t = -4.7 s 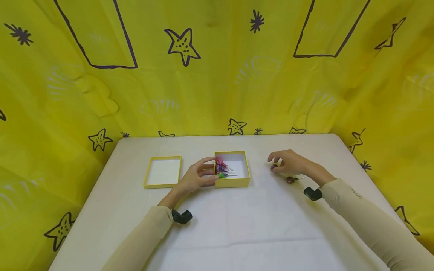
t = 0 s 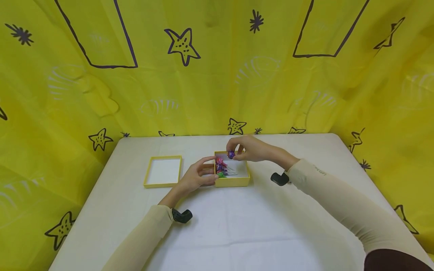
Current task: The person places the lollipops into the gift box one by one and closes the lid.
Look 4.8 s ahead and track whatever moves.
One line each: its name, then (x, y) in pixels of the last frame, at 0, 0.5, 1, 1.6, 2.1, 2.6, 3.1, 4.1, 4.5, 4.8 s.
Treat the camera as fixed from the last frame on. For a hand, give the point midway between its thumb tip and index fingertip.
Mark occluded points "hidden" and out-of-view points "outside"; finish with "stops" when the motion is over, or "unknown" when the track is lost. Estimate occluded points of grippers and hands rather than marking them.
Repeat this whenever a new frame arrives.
purple lollipop: (231, 154) (228, 161) (227, 168) (226, 171) stops
right hand: (234, 157) (232, 164) (231, 170) (229, 174) (230, 175) (230, 176) (230, 175) (254, 158) (267, 156) (275, 156)

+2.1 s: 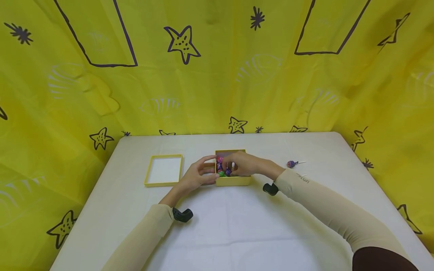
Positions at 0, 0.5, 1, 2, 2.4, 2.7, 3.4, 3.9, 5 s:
right hand: (231, 175) (231, 175) (231, 174) (254, 157) (268, 155) (276, 155) (288, 161) (290, 165) (292, 167)

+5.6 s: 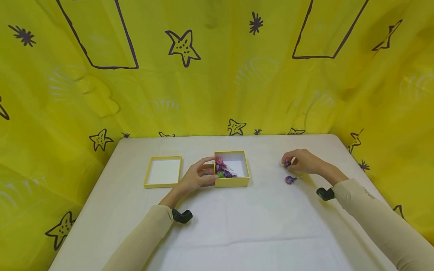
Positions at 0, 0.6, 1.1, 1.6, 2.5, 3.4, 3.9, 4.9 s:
purple lollipop: (288, 163) (278, 157) (264, 147) (249, 144) (231, 154) (227, 165) stops
right hand: (289, 167) (280, 160) (266, 151) (251, 147) (233, 158) (229, 167) stops

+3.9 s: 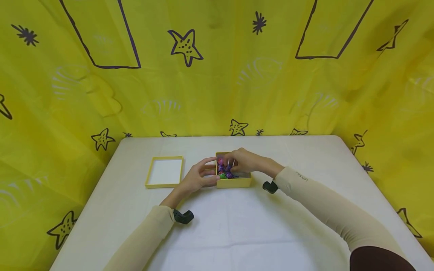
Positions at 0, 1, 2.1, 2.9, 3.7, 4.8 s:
right hand: (231, 170) (230, 169) (239, 162) (271, 164) (290, 177) (294, 183)

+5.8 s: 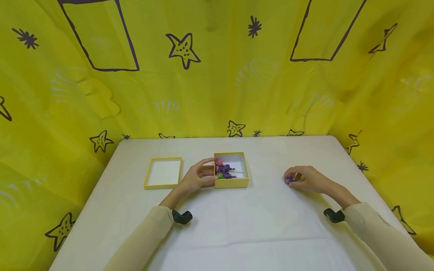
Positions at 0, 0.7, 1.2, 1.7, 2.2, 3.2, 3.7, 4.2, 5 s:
purple lollipop: (288, 180) (283, 175) (280, 173) (270, 167) (257, 159) (228, 159) (226, 166) (226, 169) (225, 169)
right hand: (291, 183) (286, 178) (283, 177) (273, 169) (260, 161) (231, 161) (230, 168) (229, 171) (228, 172)

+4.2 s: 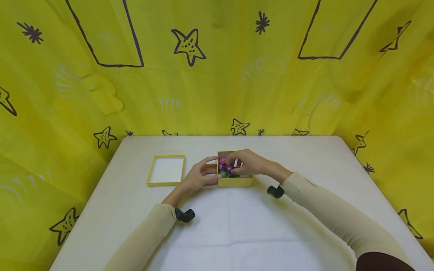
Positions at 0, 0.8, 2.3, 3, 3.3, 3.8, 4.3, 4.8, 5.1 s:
left hand: (223, 167) (223, 167) (223, 167) (213, 161) (202, 160) (174, 159) (153, 161) (153, 165) (153, 168)
right hand: (232, 170) (231, 171) (230, 167) (231, 160) (222, 160) (196, 163) (184, 163) (184, 165) (184, 167)

